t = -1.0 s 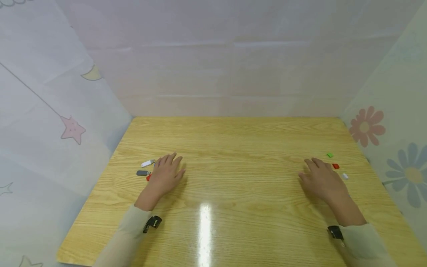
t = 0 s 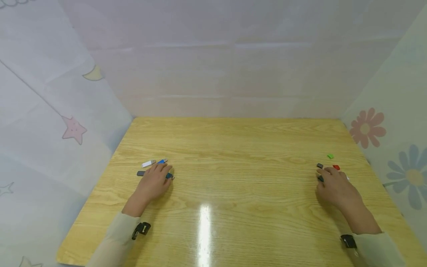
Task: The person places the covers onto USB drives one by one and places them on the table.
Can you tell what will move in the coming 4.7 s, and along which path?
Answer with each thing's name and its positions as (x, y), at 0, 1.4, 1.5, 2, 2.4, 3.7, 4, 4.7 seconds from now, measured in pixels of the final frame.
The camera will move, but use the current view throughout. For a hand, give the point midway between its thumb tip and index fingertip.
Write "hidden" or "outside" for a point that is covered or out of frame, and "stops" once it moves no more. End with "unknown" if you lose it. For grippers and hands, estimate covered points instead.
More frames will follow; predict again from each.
teal USB drive: (169, 176) (171, 175) (171, 175) (174, 175) (181, 173) (197, 170) (200, 168) (208, 170)
teal USB cap: (320, 179) (320, 179) (320, 179) (320, 178) (315, 176) (296, 173) (294, 172) (287, 172)
left hand: (175, 173) (175, 177) (177, 177) (179, 178) (186, 176) (201, 173) (204, 172) (213, 173)
right hand: (326, 178) (325, 181) (326, 181) (325, 180) (318, 179) (299, 175) (297, 175) (290, 175)

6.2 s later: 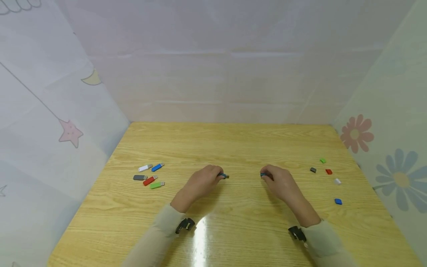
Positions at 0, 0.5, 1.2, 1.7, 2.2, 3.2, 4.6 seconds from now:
teal USB drive: (222, 176) (228, 175) (232, 176) (233, 176) (234, 177) (237, 177) (239, 172)
teal USB cap: (263, 175) (259, 175) (252, 175) (249, 176) (245, 176) (243, 177) (245, 173)
left hand: (227, 178) (232, 178) (236, 177) (238, 178) (238, 177) (240, 178) (243, 174)
right hand: (267, 177) (262, 177) (255, 177) (252, 178) (249, 178) (246, 178) (246, 174)

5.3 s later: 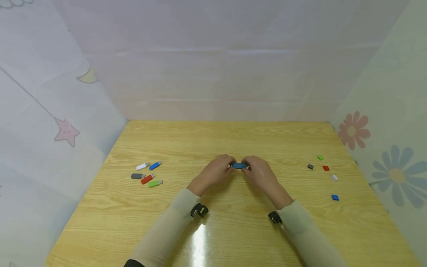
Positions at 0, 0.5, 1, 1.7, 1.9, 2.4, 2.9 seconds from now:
left hand: (240, 168) (238, 165) (238, 165) (237, 166) (237, 165) (221, 162) (199, 166)
right hand: (247, 169) (246, 166) (245, 166) (247, 163) (248, 162) (261, 159) (281, 162)

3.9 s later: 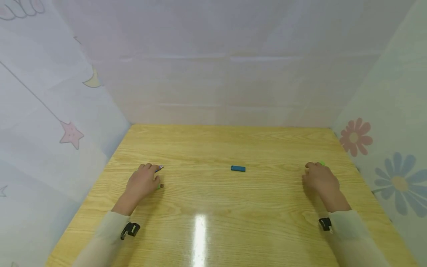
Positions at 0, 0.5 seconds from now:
left hand: (162, 173) (146, 178)

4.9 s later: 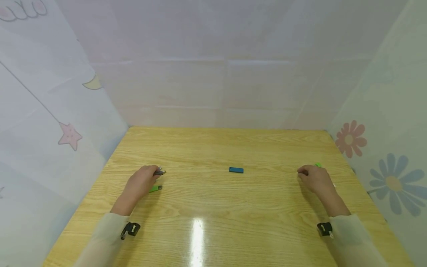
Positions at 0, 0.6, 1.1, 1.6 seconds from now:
gray USB drive: (159, 173) (166, 175) (173, 175) (181, 174)
gray USB cap: (304, 172) (296, 171) (292, 172) (287, 172)
left hand: (163, 177) (170, 179) (176, 179) (186, 178)
right hand: (304, 175) (297, 173) (293, 175) (287, 174)

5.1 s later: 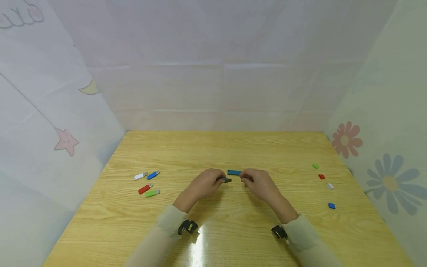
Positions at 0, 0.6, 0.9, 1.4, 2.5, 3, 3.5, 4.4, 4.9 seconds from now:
gray USB cap: (244, 177) (240, 179) (240, 178) (237, 179) (236, 178) (235, 178) (238, 180) stops
right hand: (245, 181) (241, 181) (241, 182) (240, 182) (239, 182) (237, 181) (239, 183) (240, 189) (242, 186)

